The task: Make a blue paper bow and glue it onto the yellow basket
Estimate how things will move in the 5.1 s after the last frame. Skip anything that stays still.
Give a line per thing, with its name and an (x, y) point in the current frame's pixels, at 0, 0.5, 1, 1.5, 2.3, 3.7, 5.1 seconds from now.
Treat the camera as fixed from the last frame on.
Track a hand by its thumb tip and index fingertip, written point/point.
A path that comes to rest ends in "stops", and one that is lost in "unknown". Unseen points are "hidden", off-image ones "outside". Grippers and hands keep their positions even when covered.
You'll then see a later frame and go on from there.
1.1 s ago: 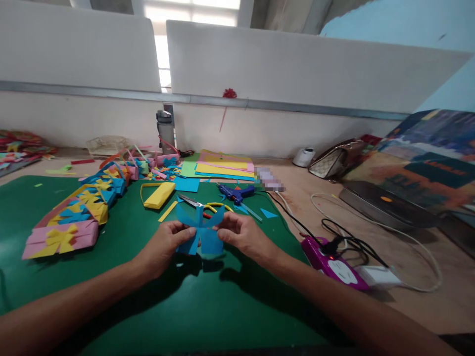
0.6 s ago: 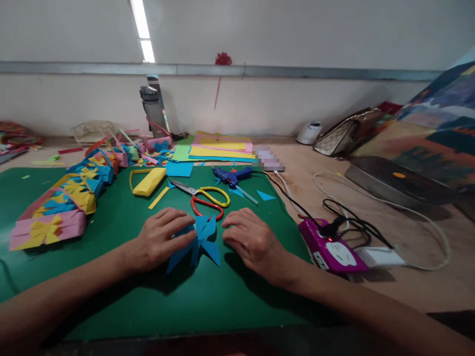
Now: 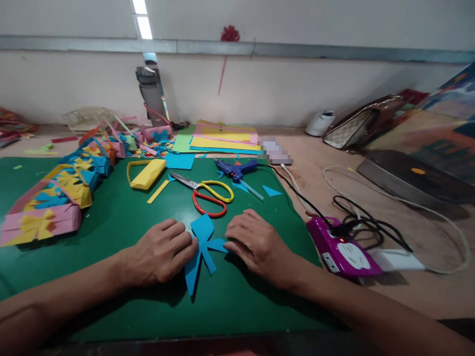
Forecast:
blue paper bow: (202, 244) (182, 217) (183, 215) (182, 208) (182, 212) (191, 230) (191, 230)
red and yellow handled scissors: (199, 189) (199, 189) (197, 193) (244, 207) (246, 230) (244, 242) (242, 242)
left hand: (192, 251)/(197, 247) (183, 214)/(182, 212) (181, 214)/(181, 213) (184, 204)/(182, 205) (182, 209)/(195, 198) (190, 232)/(202, 220) (190, 233)/(205, 221)
right hand: (225, 240)/(226, 243) (220, 197)/(217, 193) (205, 208)/(204, 187) (234, 219)/(232, 201) (239, 249)/(243, 238) (234, 267)/(237, 252) (230, 267)/(241, 254)

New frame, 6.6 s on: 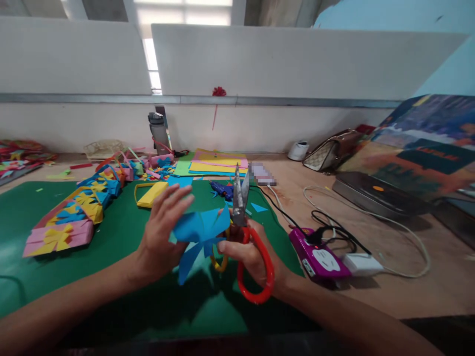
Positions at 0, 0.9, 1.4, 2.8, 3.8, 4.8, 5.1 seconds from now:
blue paper bow: (203, 237) (202, 231) (157, 185) (196, 198) stops
red and yellow handled scissors: (240, 225) (231, 220) (232, 220) (227, 231) stops
left hand: (192, 227)/(195, 202) (207, 237)/(205, 235) (162, 189)/(160, 191) (204, 203)/(205, 212) stops
right hand: (216, 243)/(220, 228) (214, 228)/(218, 216) (225, 242)/(224, 221) (218, 241)/(225, 242) stops

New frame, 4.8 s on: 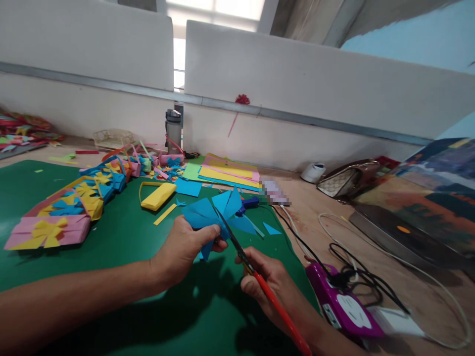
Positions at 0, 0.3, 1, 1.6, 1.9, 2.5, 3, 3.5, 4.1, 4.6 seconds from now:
right hand: (238, 273)/(244, 275) (236, 272)/(243, 275) (236, 272)/(242, 275) (235, 281)/(242, 274) (259, 313)/(240, 279) (247, 287)/(244, 276) stops

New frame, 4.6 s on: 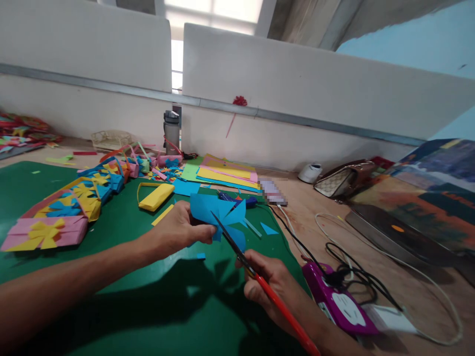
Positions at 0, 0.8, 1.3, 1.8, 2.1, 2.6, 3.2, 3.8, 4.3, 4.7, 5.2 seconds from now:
blue paper bow: (217, 219) (215, 213) (187, 183) (204, 220) (209, 231) (214, 241) (213, 242) (215, 245) (212, 235) (202, 221) (194, 214)
red and yellow handled scissors: (246, 264) (244, 260) (247, 247) (212, 253) (201, 221) stops
left hand: (215, 231)/(211, 238) (214, 226)/(212, 234) (197, 193)/(191, 201) (209, 230)/(203, 240) (213, 239)/(208, 248) (215, 249)/(211, 259) (214, 250)/(211, 256) (215, 256)/(212, 260) (211, 239)/(212, 249) (199, 219)/(208, 236) (192, 215)/(200, 231)
right hand: (242, 283)/(241, 277) (236, 300)/(240, 276) (235, 261)/(236, 246) (201, 226)/(203, 237) (216, 247)/(211, 252) (216, 253)/(218, 260) (218, 256)/(220, 265) (217, 259)/(220, 266) (237, 249)/(229, 255) (232, 244)/(231, 241) (214, 242)/(209, 242)

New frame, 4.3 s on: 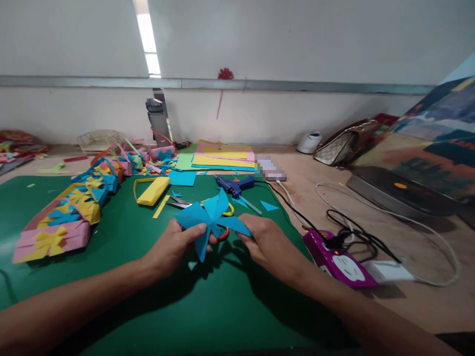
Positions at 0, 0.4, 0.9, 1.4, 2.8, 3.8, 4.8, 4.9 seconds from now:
blue paper bow: (210, 220) (198, 207) (190, 202) (205, 221) (221, 240) (224, 202) (214, 242) (213, 241)
left hand: (209, 224)/(212, 233) (195, 206)/(207, 221) (187, 204)/(199, 218) (200, 224)/(212, 244) (209, 318)/(233, 287) (199, 250)/(206, 241) (203, 248)/(206, 243) (205, 252)/(208, 247)
right hand: (237, 229)/(230, 236) (231, 226)/(231, 223) (215, 226)/(211, 226) (243, 211)/(230, 210) (234, 223)/(227, 208) (248, 195)/(245, 178) (226, 224)/(223, 223) (226, 247)/(231, 244)

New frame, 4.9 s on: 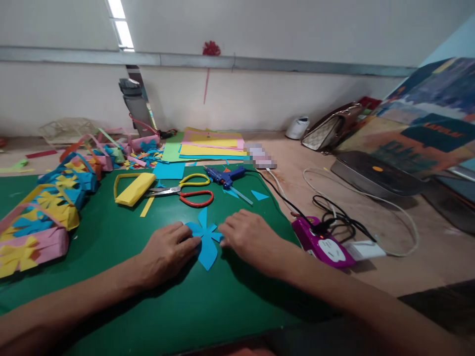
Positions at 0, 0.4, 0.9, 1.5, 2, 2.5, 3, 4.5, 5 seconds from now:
blue paper bow: (206, 236) (205, 236) (208, 249) (207, 241) stops
blue hot glue gun: (224, 177) (224, 177) (224, 177) (224, 177) (222, 178) (226, 167) (255, 192) (248, 220) (250, 219)
left hand: (198, 247)/(201, 242) (192, 247)/(200, 242) (197, 268)/(203, 261) (202, 271)/(205, 266) (202, 271)/(207, 268) (204, 270)/(208, 265) (201, 261)/(205, 260) (182, 217)/(181, 223) (194, 267)/(204, 257)
right hand: (219, 240)/(224, 237) (215, 260)/(216, 254) (226, 262)/(224, 256) (231, 219)/(229, 219) (227, 180)/(228, 172) (238, 182)/(236, 174) (249, 217)/(262, 223) (244, 240)/(247, 238) (245, 239)/(250, 238)

